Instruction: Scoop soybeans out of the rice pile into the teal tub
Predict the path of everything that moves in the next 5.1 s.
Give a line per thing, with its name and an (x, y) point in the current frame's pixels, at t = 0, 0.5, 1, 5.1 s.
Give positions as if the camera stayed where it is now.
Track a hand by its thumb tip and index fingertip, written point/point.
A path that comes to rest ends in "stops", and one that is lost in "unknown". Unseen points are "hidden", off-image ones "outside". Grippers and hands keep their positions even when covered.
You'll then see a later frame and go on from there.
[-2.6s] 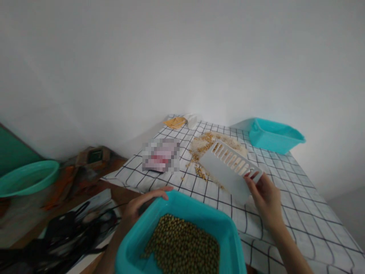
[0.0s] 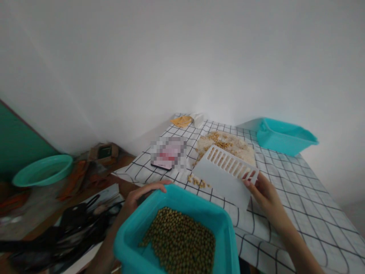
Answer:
white slotted plastic divider: (225, 177) (217, 180) (214, 182) (230, 225)
right hand: (243, 180)/(238, 174) (233, 176)/(228, 175) (231, 178)/(226, 180) (247, 238)/(234, 218)

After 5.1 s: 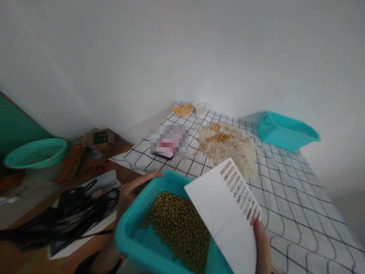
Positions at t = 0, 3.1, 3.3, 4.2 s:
white slotted plastic divider: (227, 213) (269, 181) (264, 186) (266, 184)
teal tub with soybeans: hidden (198, 225) (203, 228) (208, 234)
right hand: (243, 225)/(232, 206) (300, 183)/(297, 191) (296, 185)/(291, 193) (296, 186)/(292, 195)

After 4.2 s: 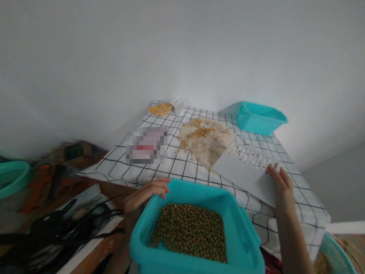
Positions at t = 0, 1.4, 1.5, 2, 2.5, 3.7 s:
white slotted plastic divider: (246, 170) (247, 166) (248, 167) (235, 162) (234, 165) (231, 169)
left hand: (156, 190)/(164, 202) (159, 183)/(163, 196) (151, 181)/(160, 199) (151, 181)/(157, 198) (150, 182)/(156, 200) (165, 188)/(167, 186)
right hand: (270, 167)/(268, 175) (268, 164)/(266, 169) (268, 161)/(267, 165) (254, 156)/(254, 162) (253, 157)/(252, 164) (252, 160)/(253, 168)

